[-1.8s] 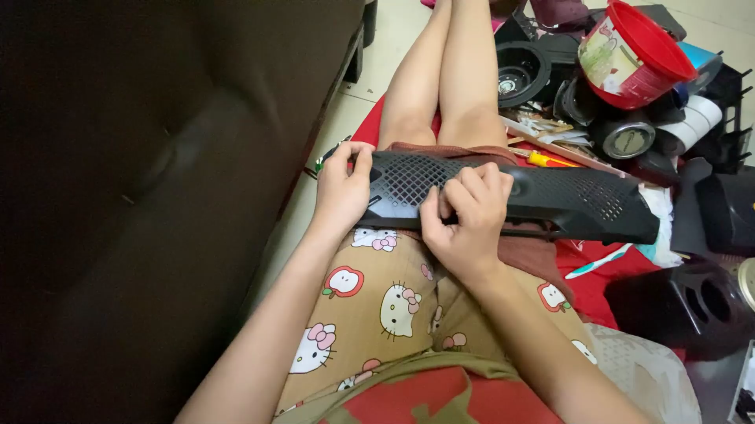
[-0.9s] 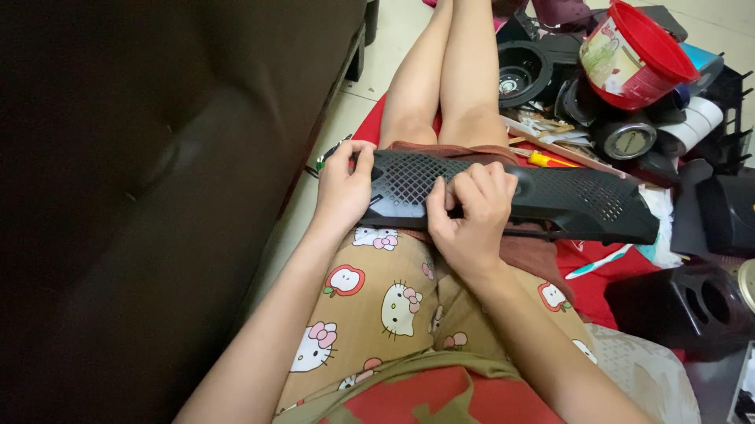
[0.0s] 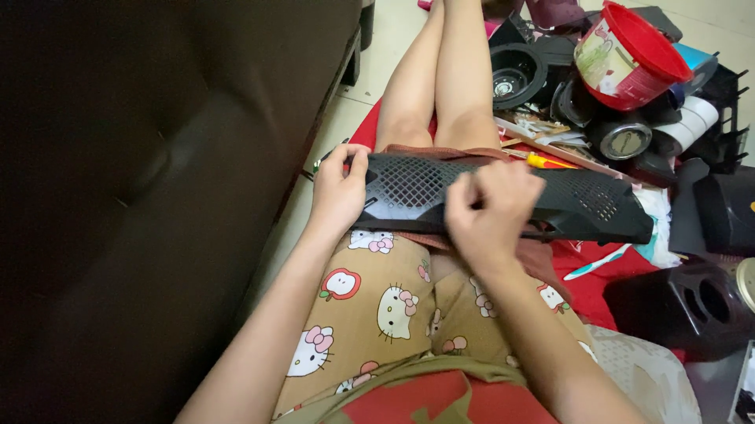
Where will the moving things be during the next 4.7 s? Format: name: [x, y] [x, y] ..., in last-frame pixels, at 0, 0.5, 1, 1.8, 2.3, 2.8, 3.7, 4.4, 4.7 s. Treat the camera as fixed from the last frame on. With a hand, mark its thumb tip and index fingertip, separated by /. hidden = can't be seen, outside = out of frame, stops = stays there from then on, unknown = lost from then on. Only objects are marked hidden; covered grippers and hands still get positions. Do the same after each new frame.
small piece of sandpaper: [513, 171] [568, 152] [616, 136] [537, 139] [487, 141] [484, 152] [470, 159] [478, 153] [478, 152]
left hand: [362, 152]/[371, 152] [366, 149]/[375, 150] [363, 150]/[371, 150] [362, 150]/[371, 150] [381, 139]/[383, 152] [451, 150]/[430, 166] stops
right hand: [464, 178]/[472, 201] [523, 167]/[521, 182] [608, 138]/[605, 157] [502, 121]/[503, 142] [470, 140]/[483, 163] [469, 154]/[486, 172] [458, 167]/[475, 180] [461, 162]/[480, 180] [464, 161]/[480, 177]

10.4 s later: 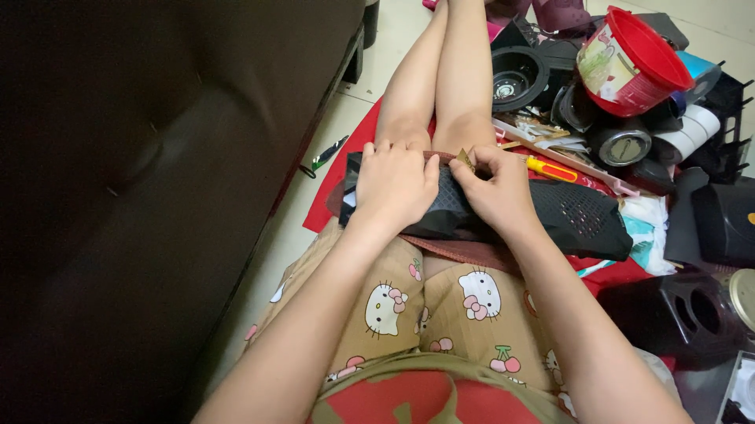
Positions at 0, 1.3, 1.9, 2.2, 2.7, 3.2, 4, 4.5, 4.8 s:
small piece of sandpaper: [465, 159] [467, 161] [464, 160] [465, 157] [466, 163] [468, 164] [469, 164] [463, 160] [500, 161]
right hand: [455, 162]/[468, 181] [459, 167]/[470, 184] [454, 167]/[464, 182] [455, 166]/[467, 183] [458, 164]/[469, 185] [463, 170]/[470, 186] [462, 174]/[470, 190] [451, 166]/[468, 185] [543, 186]/[560, 202]

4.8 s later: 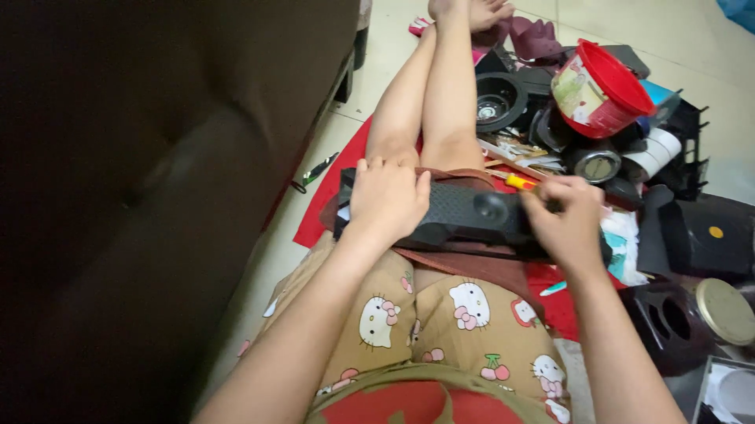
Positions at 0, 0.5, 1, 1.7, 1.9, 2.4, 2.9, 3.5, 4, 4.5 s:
small piece of sandpaper: [486, 175] [535, 176] [545, 178] [537, 181] [536, 180] [531, 177] [535, 177] [542, 180] [548, 182] [540, 177]
right hand: [526, 198]/[542, 213] [523, 182]/[539, 193] [537, 184]/[536, 199] [528, 189]/[533, 206] [527, 185]/[530, 205] [527, 183]/[531, 189] [542, 172]/[537, 186] [540, 186]/[543, 203] [535, 185]/[543, 198] [526, 180]/[537, 194]

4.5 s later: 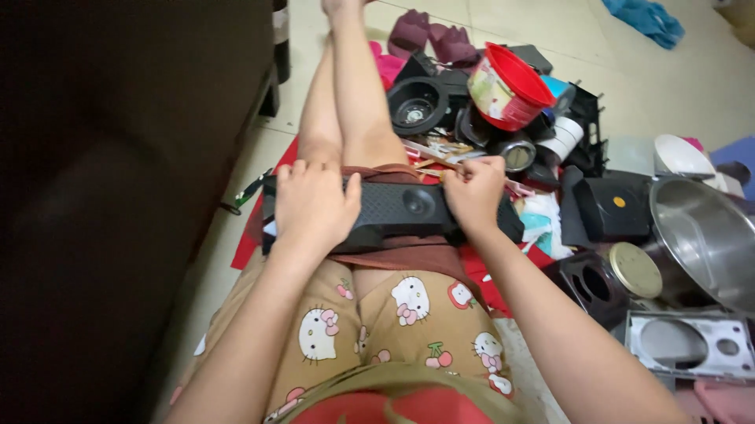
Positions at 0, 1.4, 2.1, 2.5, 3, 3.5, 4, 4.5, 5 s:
small piece of sandpaper: [460, 171] [449, 154] [450, 174] [448, 165] [448, 175] [451, 173] [452, 171] [481, 170] [497, 180]
right hand: [449, 175]/[460, 187] [444, 161]/[447, 184] [448, 175]/[452, 192] [446, 168]/[444, 192] [453, 174]/[448, 193] [451, 179]/[454, 191] [457, 175]/[459, 200] [477, 173]/[481, 193] [497, 190]/[502, 208]

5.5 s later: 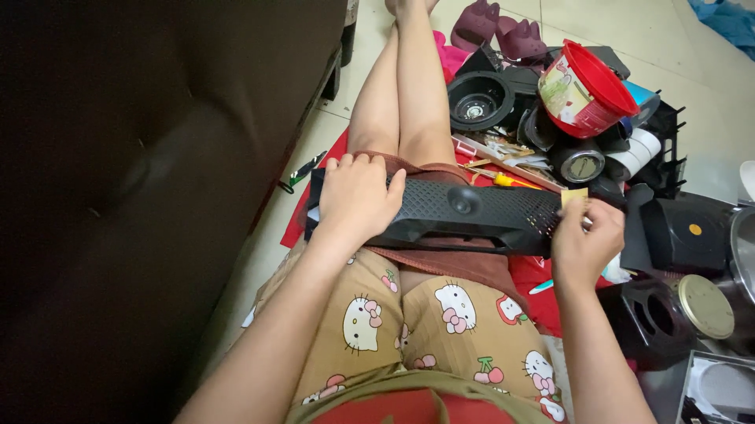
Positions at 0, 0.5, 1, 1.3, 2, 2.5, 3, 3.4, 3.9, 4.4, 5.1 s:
long black plastic speaker panel: [454, 212] [454, 214] [453, 214] [456, 214] [483, 196] [437, 217] [435, 219] [438, 207] [430, 168] [436, 142] [425, 121]
small piece of sandpaper: [573, 198] [550, 201] [554, 204] [562, 207] [562, 190] [562, 181] [564, 200] [554, 223] [541, 254] [543, 254] hidden
left hand: [399, 173]/[372, 170] [402, 173]/[377, 175] [400, 172]/[373, 175] [399, 176]/[373, 174] [414, 109]/[404, 141] [380, 177]/[365, 205] [418, 233]/[383, 201] [405, 215]/[395, 213] [398, 195]/[387, 188] [417, 166]/[402, 156] [403, 159]/[401, 134]
right hand: [574, 203]/[565, 214] [557, 206]/[566, 211] [564, 207]/[571, 209] [578, 212]/[574, 218] [660, 195]/[657, 204] [572, 203]/[563, 199] [559, 238]/[562, 232] [558, 277]/[569, 269] [540, 274]/[545, 265] [540, 259]/[553, 255] [527, 178]/[531, 167]

